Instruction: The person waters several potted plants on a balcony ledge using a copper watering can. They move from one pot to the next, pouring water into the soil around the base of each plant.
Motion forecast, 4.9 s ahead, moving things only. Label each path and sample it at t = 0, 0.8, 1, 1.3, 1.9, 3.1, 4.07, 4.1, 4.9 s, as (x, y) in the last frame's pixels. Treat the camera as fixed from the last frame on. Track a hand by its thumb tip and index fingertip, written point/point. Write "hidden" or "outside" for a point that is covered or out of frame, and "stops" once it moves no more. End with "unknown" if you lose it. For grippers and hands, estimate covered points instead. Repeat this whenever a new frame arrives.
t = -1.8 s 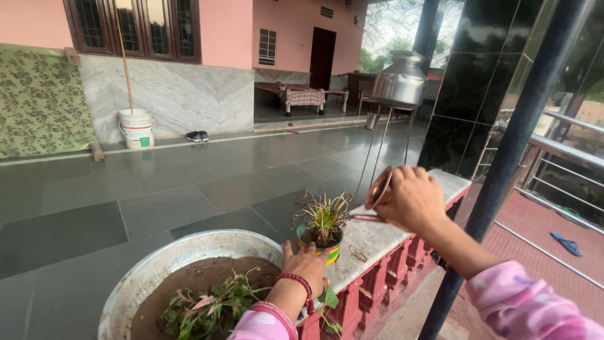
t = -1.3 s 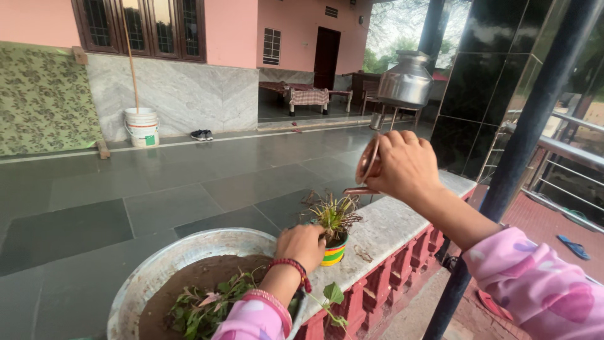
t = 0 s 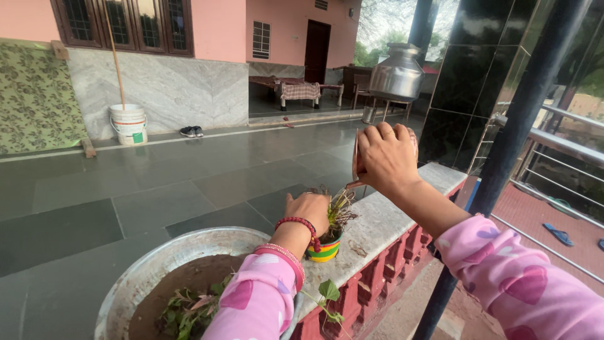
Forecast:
copper watering pot with spout: (381, 158) (395, 179) (402, 195) (405, 209) (379, 203) (389, 246) (316, 250) (313, 251) (213, 331)
left hand: (320, 216)/(327, 207) (321, 223)/(327, 208) (318, 219)/(315, 205) (320, 245)/(316, 239) (327, 259)/(323, 240) (325, 251)/(323, 240) (278, 271)/(269, 267) (276, 271)/(267, 269) outside/(161, 334)
right hand: (357, 183)/(366, 139) (375, 182)/(396, 153) (383, 185)/(409, 169) (389, 211)/(406, 186) (361, 215)/(364, 176) (380, 241)/(395, 219) (298, 249)/(312, 210) (296, 250)/(311, 211) outside/(244, 295)

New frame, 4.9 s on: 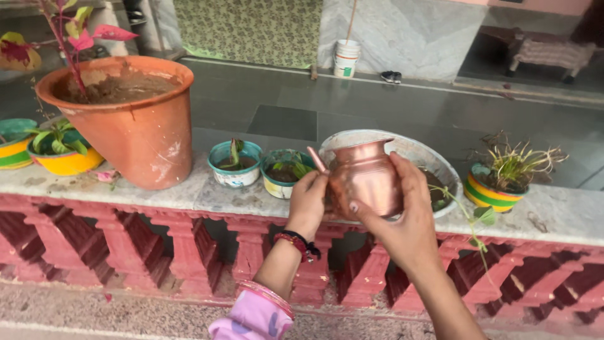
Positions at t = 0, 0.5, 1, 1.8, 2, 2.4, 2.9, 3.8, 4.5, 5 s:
copper watering pot with spout: (364, 181) (323, 192) (318, 187) (313, 185) (314, 185) (307, 184) (280, 184) (248, 176) (197, 167) (170, 156)
left hand: (323, 174)/(333, 177) (299, 189)/(316, 199) (298, 187)/(316, 200) (302, 191)/(316, 201) (303, 192)/(317, 202) (282, 173)/(295, 177) (262, 179)/(276, 182) (248, 185)/(264, 190) (187, 154)/(206, 167) (163, 139)/(181, 158)
right hand: (358, 208)/(396, 157) (300, 221)/(333, 168) (286, 219)/(327, 171) (272, 210)/(321, 173) (276, 210)/(316, 175) (266, 206)/(330, 188) (238, 212)/(285, 176) (207, 203)/(232, 157) (150, 200)/(201, 165) (133, 190)/(167, 157)

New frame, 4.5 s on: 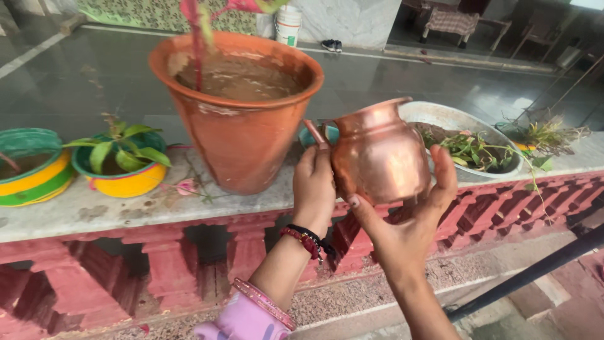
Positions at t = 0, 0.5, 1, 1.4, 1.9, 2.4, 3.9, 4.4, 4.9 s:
copper watering pot with spout: (378, 156) (387, 146) (412, 153) (382, 77) (338, 29) (347, 55) outside outside hidden
left hand: (324, 143)/(338, 155) (326, 129)/(339, 148) (349, 121)/(353, 138) (306, 79)/(317, 77) (278, 78)/(307, 83) (298, 96)/(316, 101) outside outside unknown
right hand: (352, 200)/(443, 151) (354, 192)/(447, 147) (372, 193)/(478, 170) (346, 146)/(452, 92) (315, 85)/outside (289, 106)/(401, 10) outside outside unknown

